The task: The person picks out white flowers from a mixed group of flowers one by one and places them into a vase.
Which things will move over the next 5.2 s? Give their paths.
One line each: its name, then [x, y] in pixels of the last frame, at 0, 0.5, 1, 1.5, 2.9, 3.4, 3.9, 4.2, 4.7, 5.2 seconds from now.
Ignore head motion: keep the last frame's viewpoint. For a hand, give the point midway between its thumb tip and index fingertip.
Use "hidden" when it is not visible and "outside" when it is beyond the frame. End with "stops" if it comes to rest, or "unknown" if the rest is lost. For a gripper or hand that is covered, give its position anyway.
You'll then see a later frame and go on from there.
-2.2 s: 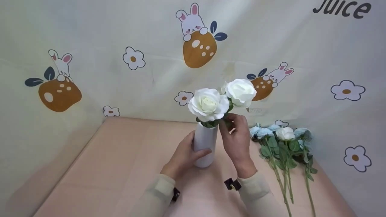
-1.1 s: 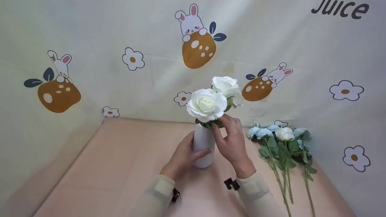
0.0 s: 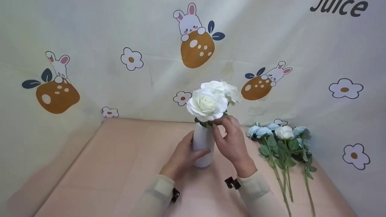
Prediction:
white rose with leafy stem: [284, 135] [284, 135] [284, 135] [284, 135] hidden hidden hidden [273, 120] [274, 111] [278, 104]
right hand: [211, 126] [215, 123] [224, 124] [245, 137] unknown

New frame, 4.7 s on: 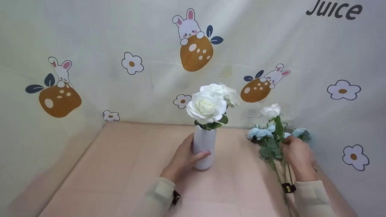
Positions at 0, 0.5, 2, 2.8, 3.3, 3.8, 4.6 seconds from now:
white rose with leafy stem: [273, 113] [276, 106] [252, 88] [234, 77] [266, 77] [292, 99] [237, 104]
right hand: [280, 145] [278, 139] [250, 125] [228, 118] [235, 116] [238, 114] [213, 125]

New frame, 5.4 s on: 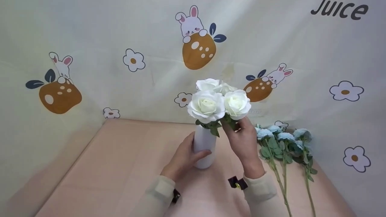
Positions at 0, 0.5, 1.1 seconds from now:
white rose with leafy stem: [236, 106] [227, 106] [225, 109]
right hand: [223, 117] [217, 126] [217, 126]

